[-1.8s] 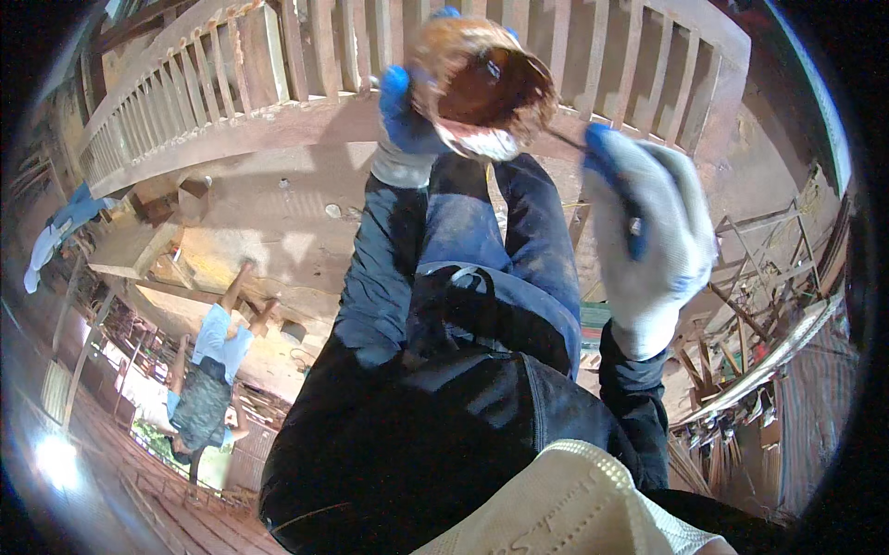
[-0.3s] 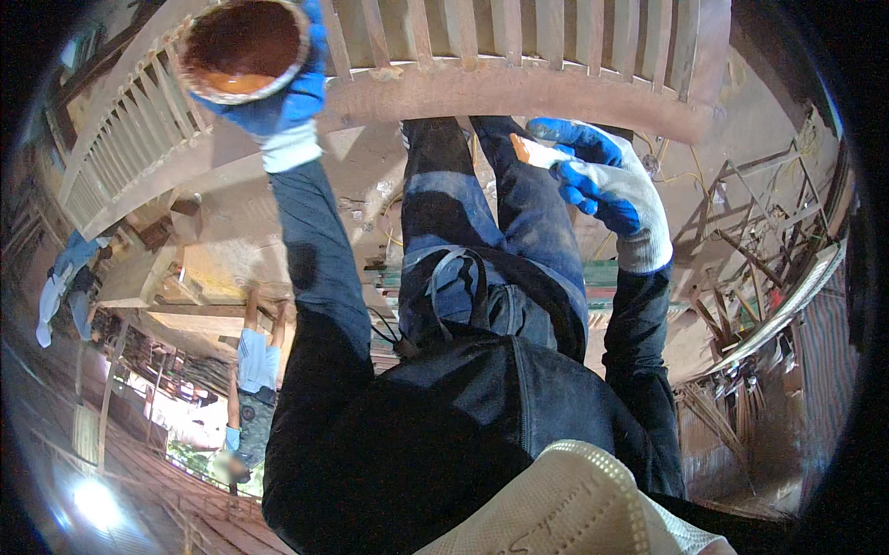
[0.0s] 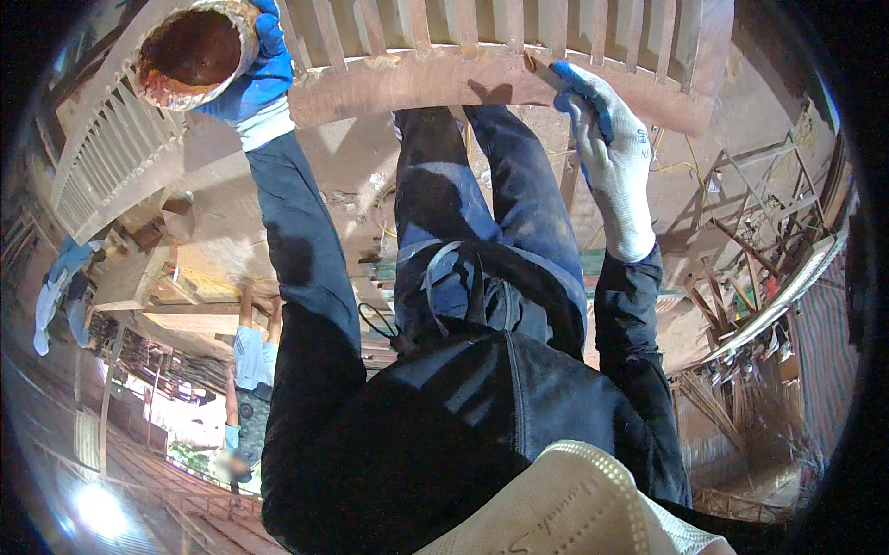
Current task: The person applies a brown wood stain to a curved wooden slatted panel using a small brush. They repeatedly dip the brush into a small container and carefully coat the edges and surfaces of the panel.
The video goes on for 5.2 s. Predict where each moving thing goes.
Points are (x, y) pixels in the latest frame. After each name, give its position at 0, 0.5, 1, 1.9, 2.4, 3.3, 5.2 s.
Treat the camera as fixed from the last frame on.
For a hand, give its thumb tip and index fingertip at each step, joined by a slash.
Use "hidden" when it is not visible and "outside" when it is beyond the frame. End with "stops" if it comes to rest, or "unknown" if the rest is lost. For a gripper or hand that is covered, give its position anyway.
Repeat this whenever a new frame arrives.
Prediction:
small round container of brown stain: (195, 55) (191, 56) (193, 51) (192, 52) outside outside (225, 126)
small thin brush: (547, 74) (519, 61) (529, 62) (575, 76) (556, 61) (539, 17) outside
left hand: (170, 80)/outside (168, 84)/outside (169, 81)/outside (171, 74)/outside (220, 41)/outside outside (190, 155)/(188, 107)
right hand: (567, 98)/(563, 69) (545, 109)/(532, 82) (552, 116)/(536, 72) (591, 126)/(591, 82) (571, 59)/(557, 89) (531, 68)/(516, 48) outside

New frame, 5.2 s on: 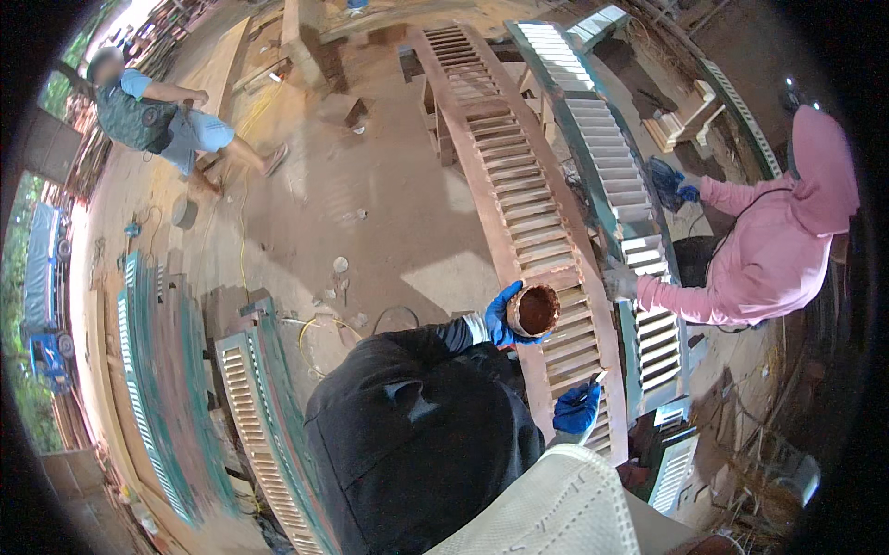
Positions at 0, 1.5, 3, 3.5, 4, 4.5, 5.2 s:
small round container of brown stain: (533, 311) (589, 356) (591, 350) (592, 348) (590, 347) stops
small thin brush: (594, 384) (523, 440) (538, 429) (542, 432) (534, 421) (539, 424) (542, 427)
left hand: (520, 280)/(548, 294) (598, 324)/(602, 365) (588, 361)/(594, 367) (595, 347)/(596, 367) (600, 336)/(600, 365) stops
right hand: (599, 384)/(594, 377) (518, 441)/(518, 437) (518, 440)/(540, 433) stops

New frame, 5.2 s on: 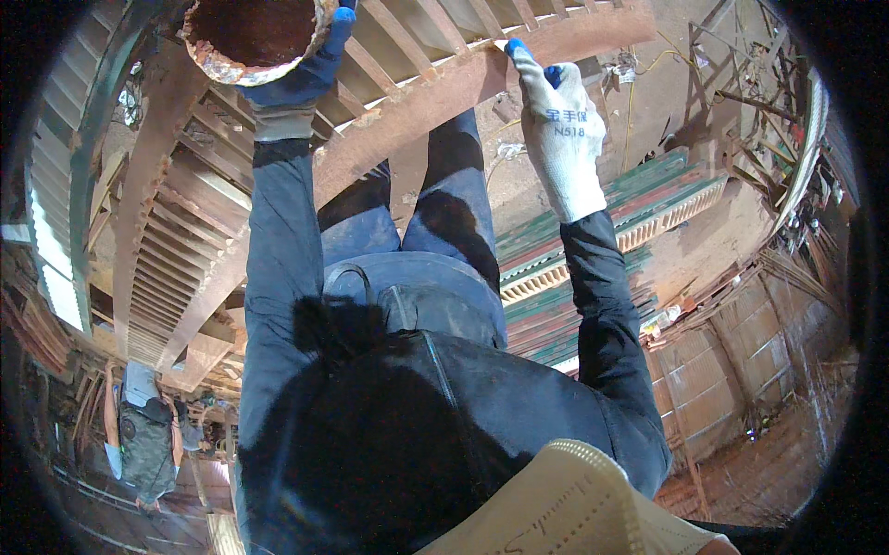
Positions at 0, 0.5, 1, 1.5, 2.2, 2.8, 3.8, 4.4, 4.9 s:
small thin brush: (506, 47) (550, 39) (543, 31) (530, 40) (542, 36) (558, 25) (562, 33) (604, 13) (582, 24)
right hand: (531, 95)/(508, 54) (563, 81)/(557, 41) (563, 76)/(550, 35) (556, 82)/(541, 40) (562, 80)/(550, 42) (571, 70)/(563, 34) (578, 73)/(568, 33) (609, 60)/(603, 21) (601, 66)/(589, 31)

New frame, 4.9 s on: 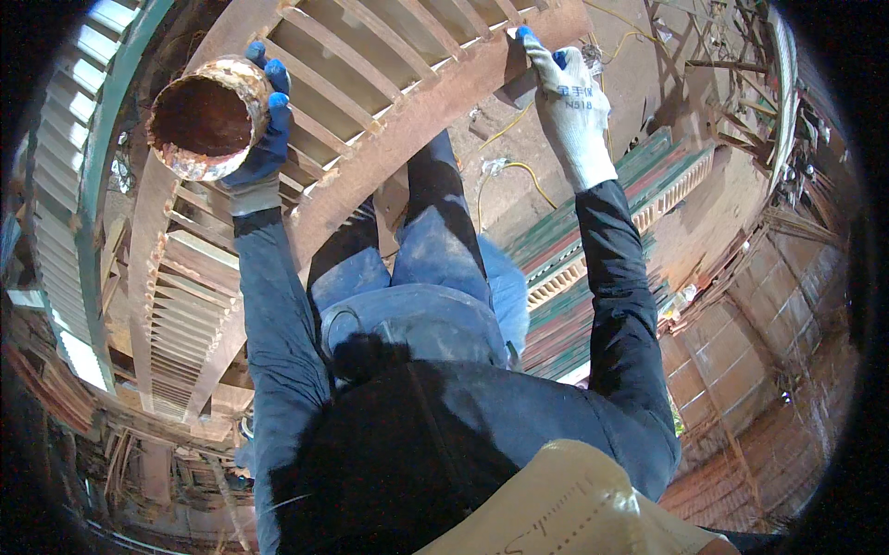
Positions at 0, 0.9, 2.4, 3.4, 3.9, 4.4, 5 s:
small round container of brown stain: (208, 119) (208, 117) (207, 122) (206, 121) (204, 125) (200, 128) (208, 140)
small thin brush: (515, 33) (531, 15) (551, 5) (541, 15) (567, 5) (548, 10) (545, 8)
left hand: (191, 112)/(247, 52) (191, 113)/(246, 50) (196, 116)/(247, 57) (188, 112)/(241, 50) (192, 116)/(236, 58) (193, 119)/(234, 64) (188, 132)/(218, 79)
right hand: (543, 71)/(522, 39) (553, 71)/(527, 31) (581, 47)/(557, 11) (569, 55)/(548, 26) (593, 44)/(579, 15) (582, 48)/(560, 17) (573, 39)/(550, 8)

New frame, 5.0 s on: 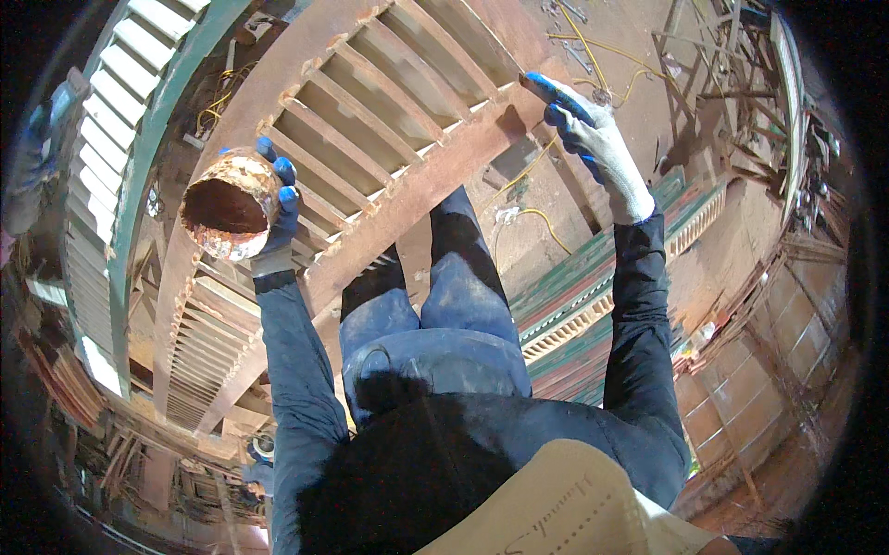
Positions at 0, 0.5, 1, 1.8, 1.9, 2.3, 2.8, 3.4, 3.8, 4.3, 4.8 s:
small round container of brown stain: (231, 205) (236, 220) (236, 226) hidden hidden hidden hidden hidden hidden hidden hidden
small thin brush: (528, 82) (525, 9) (538, 22) (551, 75) (541, 76) (542, 68) (547, 84) (480, 28) (483, 28) (495, 29) (486, 24)
left hand: (213, 195)/(237, 151) (213, 202)/(227, 160) (211, 216)/(222, 169) unknown
right hand: (552, 115)/(535, 79) (551, 23)/(526, 5) (564, 44)/(547, 24) (576, 102)/(567, 77) (570, 103)/(558, 79) (573, 104)/(557, 79) (587, 103)/(571, 89) (525, 28)/(496, 22) (533, 22)/(497, 24) (539, 24)/(501, 21) (534, 14)/(491, 14)

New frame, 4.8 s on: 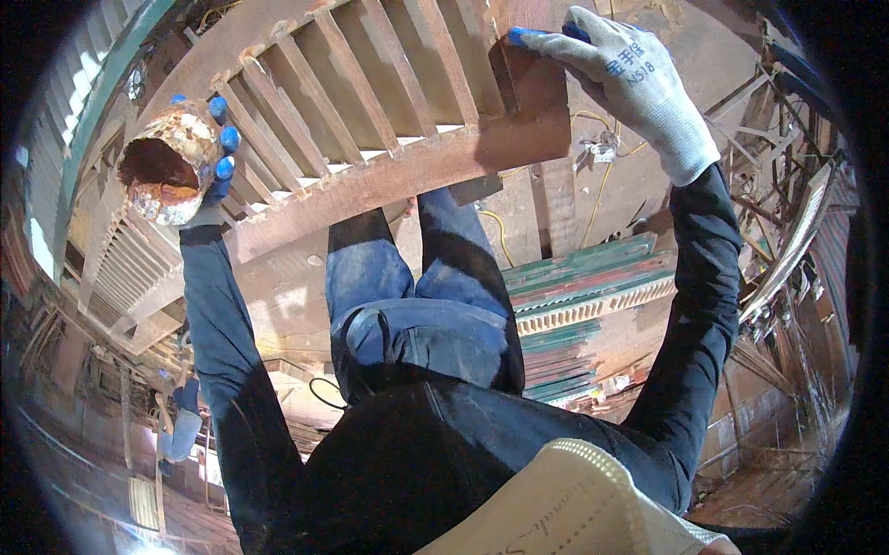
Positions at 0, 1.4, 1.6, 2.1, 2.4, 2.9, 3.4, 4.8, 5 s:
small round container of brown stain: hidden (175, 153) (171, 152) (165, 156) (163, 154) (162, 152) (174, 142) (234, 305) (211, 330)
small thin brush: (510, 39) (548, 40) (562, 66) (574, 161) (547, 160) (515, 76) (523, 92) (206, 404) (195, 394)
right hand: (573, 51)/(522, 30) (605, 71)/(573, 39) (601, 102)/(577, 70) (585, 192)/(569, 147) (554, 187)/(551, 152) (553, 112)/(534, 92) (562, 123)/(545, 101) (223, 416)/(210, 405) (205, 402)/(195, 394)

